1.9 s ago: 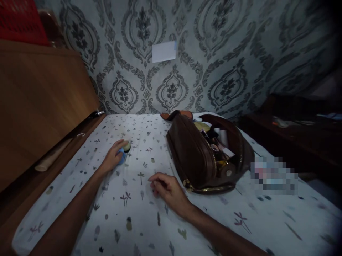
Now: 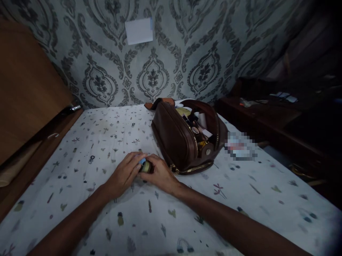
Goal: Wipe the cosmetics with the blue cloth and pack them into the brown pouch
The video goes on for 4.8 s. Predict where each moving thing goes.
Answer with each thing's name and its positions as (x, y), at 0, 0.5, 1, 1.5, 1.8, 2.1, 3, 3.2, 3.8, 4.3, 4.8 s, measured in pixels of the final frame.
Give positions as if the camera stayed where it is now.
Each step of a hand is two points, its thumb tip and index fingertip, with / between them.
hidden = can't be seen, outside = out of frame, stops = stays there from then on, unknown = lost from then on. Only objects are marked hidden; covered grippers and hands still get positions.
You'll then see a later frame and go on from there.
blue cloth: (142, 163) (130, 160) (127, 165) (137, 169) (135, 167) (135, 169) (132, 167) stops
small green jar with dark lid: (146, 167) (143, 164) (145, 161) (146, 164) (144, 168) (144, 169) (141, 167) (140, 167) (139, 165) stops
left hand: (139, 165)/(148, 156) (131, 157)/(133, 150) (125, 150)/(123, 155) (137, 164)/(138, 164) (140, 166)/(139, 156) (141, 165)/(143, 160) (137, 159)/(137, 161) (136, 159)/(137, 161) (134, 156)/(135, 159) (134, 156)/(136, 159) (137, 160)/(137, 156)
right hand: (138, 174)/(140, 165) (136, 172)/(139, 162) (138, 169)/(142, 158) (138, 173)/(136, 158) (141, 176)/(137, 152) (140, 177)/(141, 149) (135, 179)/(139, 152) (135, 179)/(138, 157) (136, 174)/(137, 159) (138, 177)/(140, 159) (141, 164)/(140, 155)

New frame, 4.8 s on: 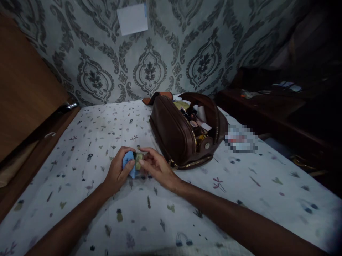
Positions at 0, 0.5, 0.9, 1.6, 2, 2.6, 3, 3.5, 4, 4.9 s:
blue cloth: (129, 163) (129, 162) (130, 162) (130, 163) (129, 166) (128, 167) (128, 167) (131, 158) (128, 156) (128, 159)
left hand: (134, 157)/(135, 152) (134, 158)/(135, 151) (136, 162)/(136, 150) (139, 163)/(135, 150) (141, 168)/(137, 149) (138, 166)/(134, 153) (137, 162)/(134, 158) (141, 166)/(139, 147) (139, 161)/(133, 148) (133, 159)/(131, 159)
right hand: (138, 161)/(138, 152) (137, 162)/(139, 154) (139, 158)/(140, 156) (139, 158)/(140, 153) (145, 149)/(142, 163) (142, 156)/(139, 154) (146, 144)/(139, 162) (141, 157)/(142, 161) (139, 161)/(145, 155) (138, 162)/(143, 150)

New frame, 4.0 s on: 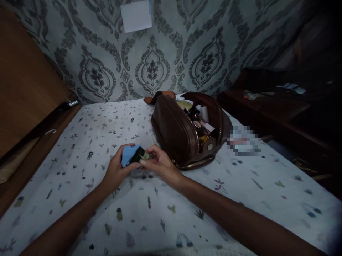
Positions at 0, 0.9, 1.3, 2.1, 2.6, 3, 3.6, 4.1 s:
blue cloth: (129, 155) (130, 158) (126, 159) (129, 163) (130, 161) (136, 160) (133, 161) (132, 158)
small green jar with dark lid: (141, 156) (142, 157) (140, 158) (138, 158) (139, 159) (146, 160) (141, 162) (140, 157)
left hand: (140, 161)/(134, 147) (134, 158)/(132, 158) (131, 153)/(125, 160) (133, 155)/(138, 149) (135, 161)/(138, 150) (140, 168)/(142, 150) (139, 166)/(141, 150) (137, 164)/(138, 144)
right hand: (140, 160)/(146, 154) (140, 162)/(144, 150) (140, 162)/(140, 152) (137, 169)/(139, 151) (139, 160)/(140, 157) (143, 152)/(142, 162) (142, 155)/(140, 154) (142, 156)/(142, 155)

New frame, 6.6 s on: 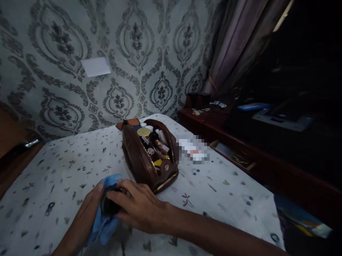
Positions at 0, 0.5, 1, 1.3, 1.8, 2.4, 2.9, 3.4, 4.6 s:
blue cloth: (104, 217) (139, 166) (148, 157) (147, 157) (146, 158) (147, 158) (145, 158) (146, 158) (120, 160)
small green jar with dark lid: (110, 203) (173, 170) (169, 140) (163, 142) (169, 144) (160, 151) stops
left hand: (99, 189)/(110, 180) (142, 169)/(148, 163) (151, 161)/(158, 152) (150, 162)/(158, 152) (148, 163)/(156, 153) (148, 163)/(158, 152) (145, 163)/(157, 152) (145, 163)/(157, 152) (116, 151)/(120, 145)
right hand: (113, 216)/(105, 195) (173, 182)/(168, 158) (167, 148)/(164, 131) (165, 150)/(162, 140) (169, 149)/(166, 140) (162, 156)/(159, 149) (145, 126)/(141, 122) (147, 137)/(145, 135) (162, 116)/(158, 120)

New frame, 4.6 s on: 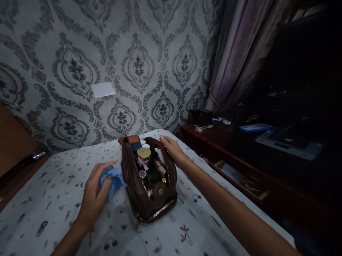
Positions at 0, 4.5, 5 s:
blue cloth: (113, 181) (86, 187) (86, 187)
left hand: (110, 171)/(115, 164) (129, 133)/(132, 138) (130, 135)/(131, 136)
right hand: (159, 137)/(156, 138) (136, 128)/(136, 127) unknown

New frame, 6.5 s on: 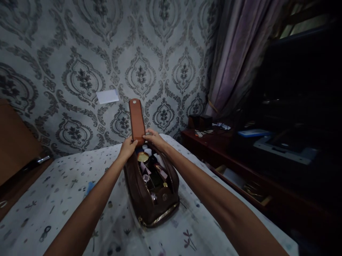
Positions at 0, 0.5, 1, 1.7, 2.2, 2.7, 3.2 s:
right hand: (142, 137)/(145, 134) (144, 137)/(145, 134) (147, 145)/(147, 142) (155, 166)/(152, 155) (153, 168)/(149, 156) (158, 170)/(156, 157) (159, 172)/(156, 158)

